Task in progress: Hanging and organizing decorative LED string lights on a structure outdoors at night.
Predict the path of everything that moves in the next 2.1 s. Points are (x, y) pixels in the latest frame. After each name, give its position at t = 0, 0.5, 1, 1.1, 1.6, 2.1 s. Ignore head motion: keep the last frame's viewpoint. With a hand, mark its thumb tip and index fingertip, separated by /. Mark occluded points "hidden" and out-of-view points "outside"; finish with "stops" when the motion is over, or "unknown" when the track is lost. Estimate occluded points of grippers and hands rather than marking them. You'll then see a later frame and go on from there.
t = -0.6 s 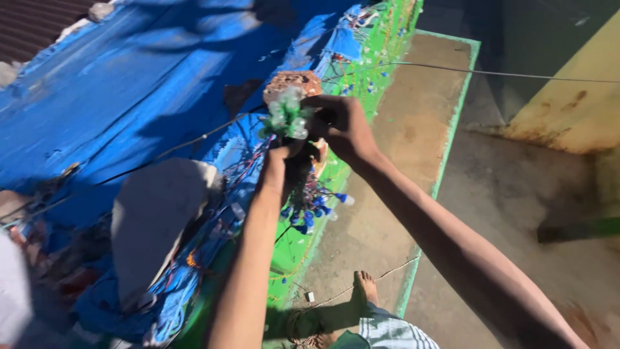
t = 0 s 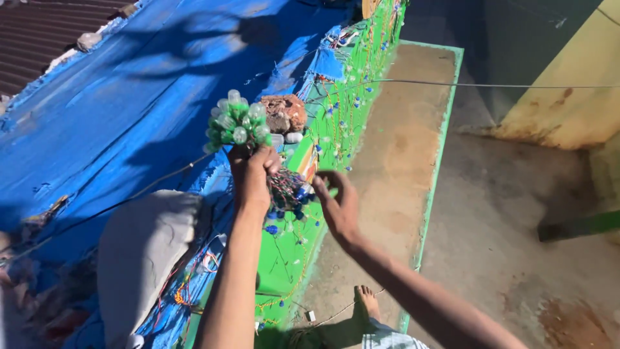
bundle of green and blue LED string lights: (257, 150) (233, 138) (84, 171) (28, 202) (99, 254) (55, 282)
left hand: (270, 143)/(266, 147) (249, 130)/(242, 136) (32, 118)/(20, 138) outside (130, 259)/(119, 261) (93, 270)/(90, 272)
right hand: (316, 181)/(315, 178) (241, 278)/(232, 252) (214, 310)/(207, 305) (225, 293)/(219, 283) (168, 259)/(161, 254) (102, 258)/(82, 253)

